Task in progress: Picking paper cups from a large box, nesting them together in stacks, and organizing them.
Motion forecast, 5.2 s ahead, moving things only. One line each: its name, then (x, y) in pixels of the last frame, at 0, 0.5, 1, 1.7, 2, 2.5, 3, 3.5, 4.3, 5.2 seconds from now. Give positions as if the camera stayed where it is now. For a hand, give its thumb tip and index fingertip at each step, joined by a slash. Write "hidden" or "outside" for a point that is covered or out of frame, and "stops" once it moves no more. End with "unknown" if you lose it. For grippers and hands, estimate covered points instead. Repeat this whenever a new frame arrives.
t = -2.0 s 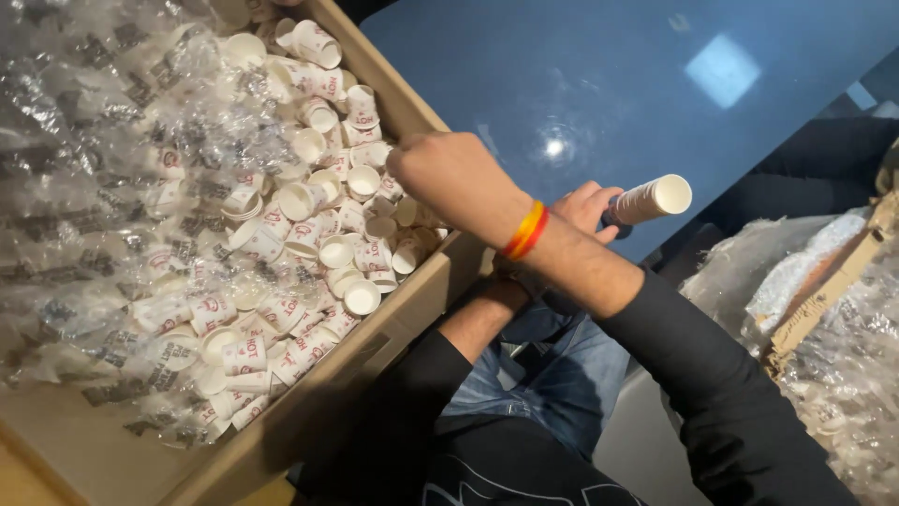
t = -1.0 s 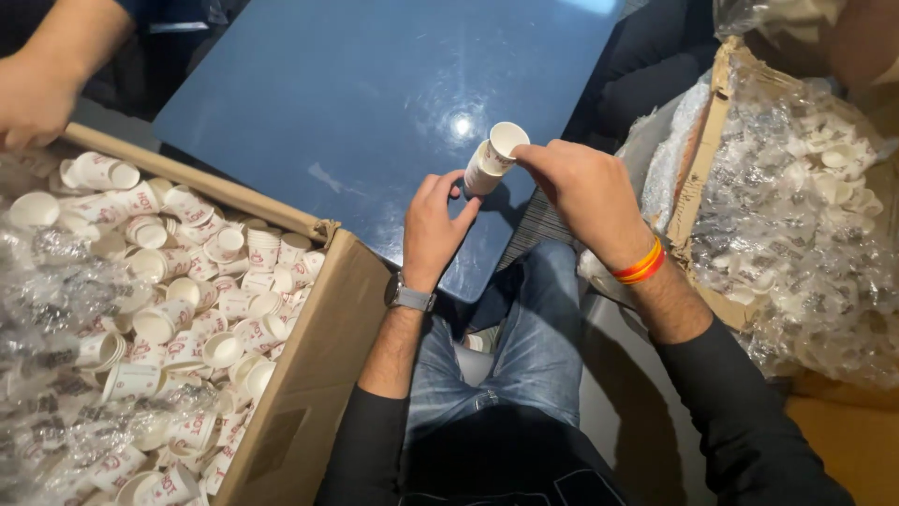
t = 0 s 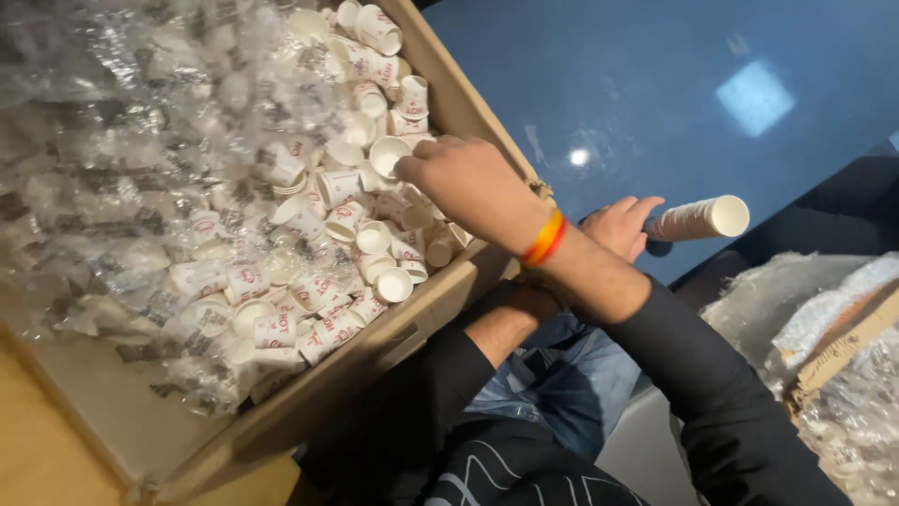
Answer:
clear plastic sleeve: hidden hidden hidden hidden hidden hidden (244, 110) (568, 357) (620, 364) (602, 302)
white paper cup: (391, 157) (814, 217) (741, 202) (723, 208) stops
left hand: (644, 235)/(659, 195) (649, 234)/(666, 200) (643, 231)/(662, 201) (646, 230)/(649, 199) (646, 232)/(651, 202) (645, 239)/(654, 209) (638, 237)/(648, 208) (567, 256)/(580, 249) (610, 321)/(609, 321) (622, 263)/(625, 263)
right hand: (427, 177)/(414, 171) (794, 247)/(808, 227) (730, 232)/(736, 214) (516, 222)/(508, 203) (381, 172)/(381, 171) (375, 181)/(375, 168) (217, 58)/(257, 59) (631, 321)/(632, 311) (673, 352)/(674, 345) (670, 308)/(689, 284)

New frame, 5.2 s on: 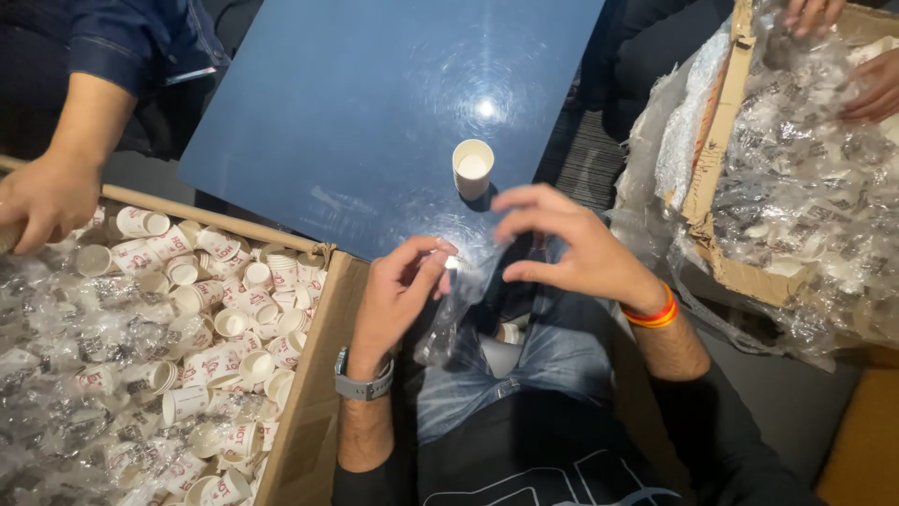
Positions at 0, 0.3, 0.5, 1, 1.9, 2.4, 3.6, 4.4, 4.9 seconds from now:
tall stack of paper cups: (472, 169) (472, 169) (499, 160) (636, 228) (578, 226) (575, 212) (488, 223) (486, 225) (494, 237)
clear plastic sleeve: (452, 302) (476, 255) (470, 263) (551, 287) (451, 221) (460, 230) (476, 237) (486, 225) (490, 231)
left hand: (444, 258)/(453, 252) (449, 257)/(449, 245) (454, 289)/(452, 266) (531, 361)/(542, 316) (498, 243)/(497, 216) (514, 278)/(514, 217) (504, 245)/(478, 187) (491, 254)/(461, 171) (476, 216)/(460, 165)
right hand: (504, 272)/(504, 240) (461, 209)/(489, 106) (481, 188)/(501, 121) (595, 260)/(703, 167) (533, 253)/(619, 178) (551, 226)/(597, 190) (510, 231)/(495, 215) (517, 223)/(515, 208) (516, 210)/(508, 198)

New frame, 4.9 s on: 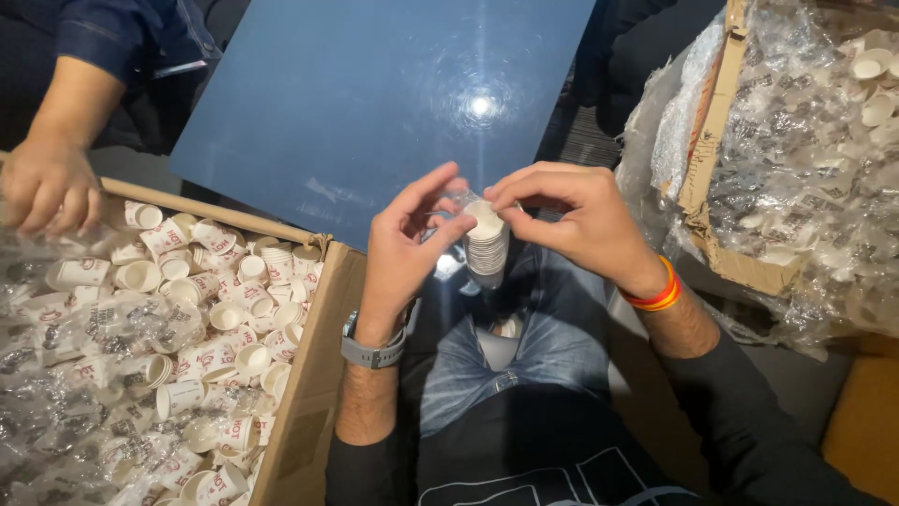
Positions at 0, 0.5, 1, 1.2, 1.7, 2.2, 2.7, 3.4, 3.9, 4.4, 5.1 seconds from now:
tall stack of paper cups: (486, 242) (465, 153) (457, 162) (444, 160) (464, 201) (455, 230) (464, 45) outside stops
clear plastic sleeve: (480, 236) (467, 159) (457, 162) (444, 160) (464, 201) (455, 230) (464, 45) outside stops
left hand: (468, 222)/(450, 172) (463, 203)/(463, 191) (426, 173)/(435, 169) (446, 191)/(438, 183) (472, 219)/(459, 188) (443, 220)/(464, 216) (462, 227)/(457, 220) (454, 232)/(452, 226) (450, 248)/(446, 243) (453, 244)/(450, 243) (469, 209)/(404, 169)
right hand: (507, 214)/(498, 203) (519, 186)/(510, 170) (481, 167)/(483, 157) (476, 198)/(479, 188) (480, 187)/(475, 170) (503, 250)/(467, 199) (455, 86)/(471, 56) outside (239, 303)/(230, 289) (256, 309)/(214, 297) (461, 187)/(425, 146)

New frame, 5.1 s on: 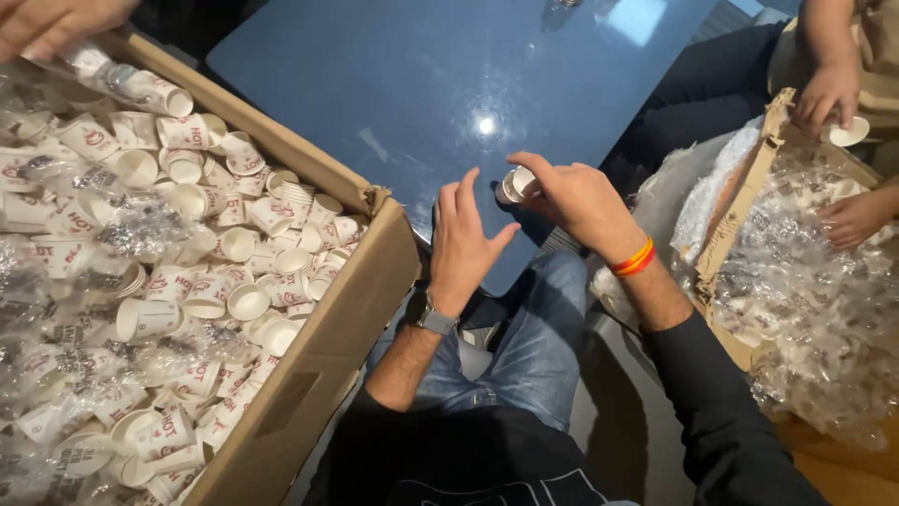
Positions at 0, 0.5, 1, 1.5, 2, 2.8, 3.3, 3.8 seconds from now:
white paper cup: hidden hidden (228, 161) (402, 149) (521, 182) (534, 199) stops
left hand: (513, 227)/(473, 169) (496, 214)/(476, 168) (486, 214)/(462, 162) (521, 221)/(483, 178) (510, 215)/(487, 152) (521, 224)/(516, 193) (522, 228)/(519, 194) (521, 221)/(516, 187)
right hand: (522, 206)/(511, 157) (348, 241)/(332, 223) (278, 200)/(259, 185) (417, 170)/(415, 137) (514, 197)/(521, 169) (312, 216)/(314, 197) (323, 220)/(324, 201) (309, 247)/(307, 227)

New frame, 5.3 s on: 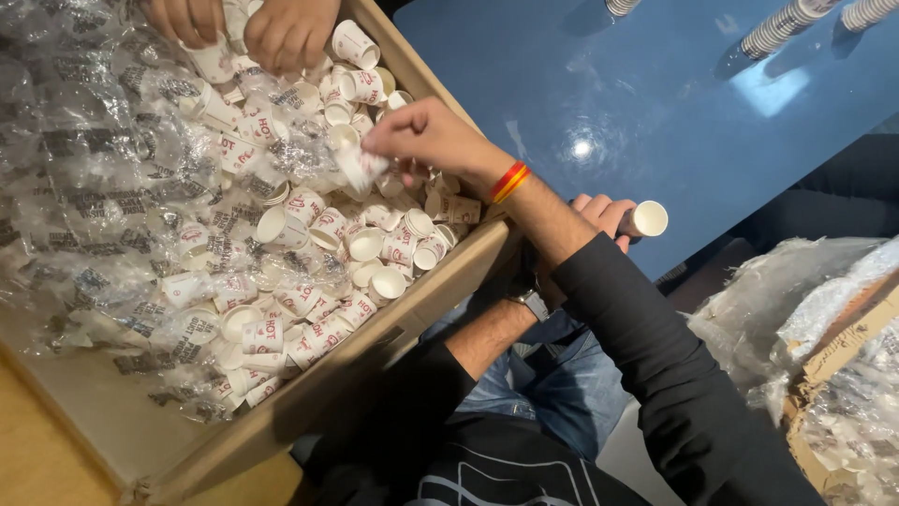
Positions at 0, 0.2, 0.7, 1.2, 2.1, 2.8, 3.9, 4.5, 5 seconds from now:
white paper cup: (361, 166) (384, 174) (391, 174) (496, 166) (657, 228) hidden hidden hidden hidden
white paper cup: hidden hidden hidden hidden hidden (617, 186) (646, 225) (646, 225) hidden
white paper cup: hidden hidden hidden hidden hidden hidden (281, 219) (688, 230) (656, 224)
left hand: (625, 240)/(633, 204) (623, 241)/(631, 204) (624, 242)/(631, 207) (630, 245)/(633, 209) (632, 245)/(635, 211) (618, 249)/(612, 228) (625, 250)/(621, 218) (630, 252)/(632, 219) (628, 249)/(632, 215)
right hand: (375, 155)/(372, 152) (382, 186)/(398, 166) (375, 202)/(384, 168) (503, 158)/(506, 139) (475, 237)/(477, 220) (612, 223)/(617, 202) (316, 239)/(305, 233) (691, 263)/(698, 244) (521, 265)/(517, 246)

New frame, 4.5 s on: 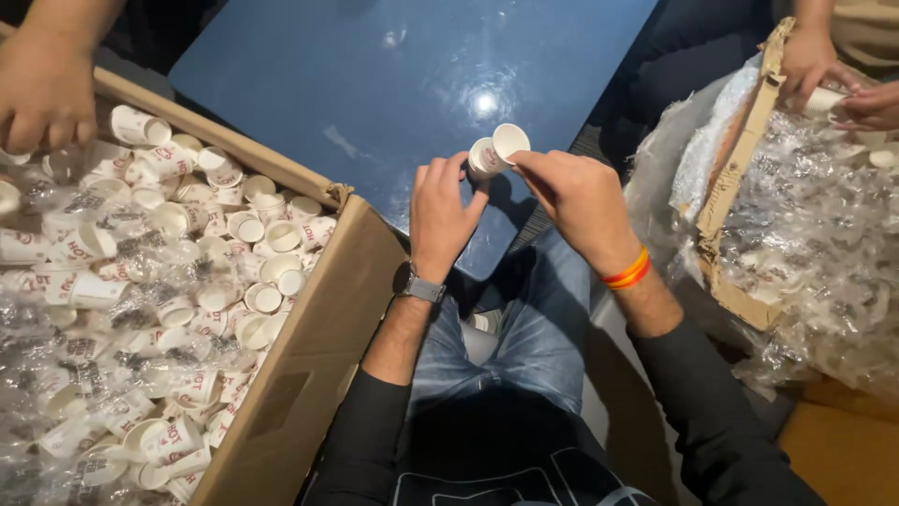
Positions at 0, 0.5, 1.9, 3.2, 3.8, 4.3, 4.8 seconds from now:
white paper cup: (507, 145) (485, 151) hidden hidden hidden hidden hidden
white paper cup: hidden hidden hidden (228, 264) (519, 140) (488, 158) (476, 164)
left hand: (486, 186)/(470, 155) (476, 185)/(460, 153) (486, 190)/(472, 159) (481, 193)/(465, 159) (480, 199)/(466, 167) (476, 295)/(468, 263) (235, 230)/(212, 228)
right hand: (519, 175)/(515, 155) (336, 255)/(321, 240) (235, 338)/(229, 330) (264, 308)/(243, 284) (517, 146)/(524, 113) (475, 178)/(486, 160) (481, 254)/(493, 247)

